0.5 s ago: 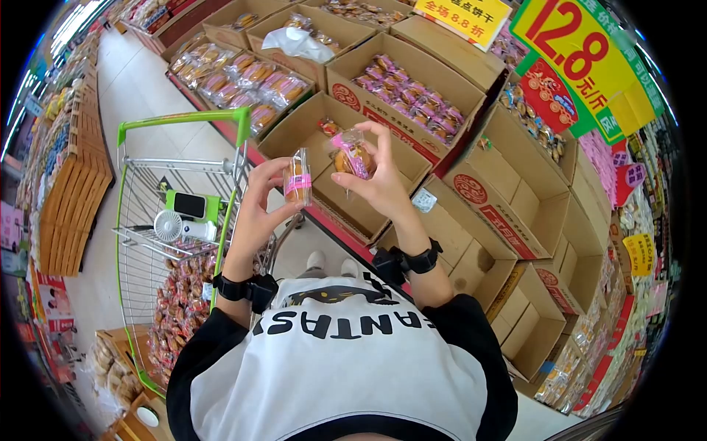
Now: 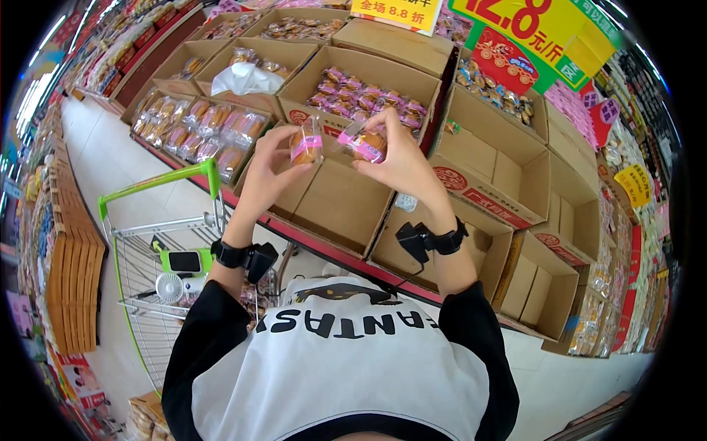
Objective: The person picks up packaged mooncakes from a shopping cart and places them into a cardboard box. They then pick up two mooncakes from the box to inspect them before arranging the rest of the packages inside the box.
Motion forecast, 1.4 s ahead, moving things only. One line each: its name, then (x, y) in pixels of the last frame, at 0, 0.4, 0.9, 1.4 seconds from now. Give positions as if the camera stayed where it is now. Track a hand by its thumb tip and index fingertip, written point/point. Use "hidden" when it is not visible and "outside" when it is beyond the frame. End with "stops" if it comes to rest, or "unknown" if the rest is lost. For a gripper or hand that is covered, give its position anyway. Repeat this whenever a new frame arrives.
mooncake in clear and pink wrapper: (306, 144) (327, 81) (347, 19) (350, 67)
mooncake in clear and pink wrapper: (366, 143) (412, 97) (405, 5) (378, 69)
left hand: (307, 165)/(298, 128) (323, 92)/(319, 66) (339, 27)/(342, 9) (341, 72)/(346, 62)
right hand: (361, 160)/(376, 122) (409, 109)/(422, 79) (399, 11)/outside (376, 74)/(382, 64)

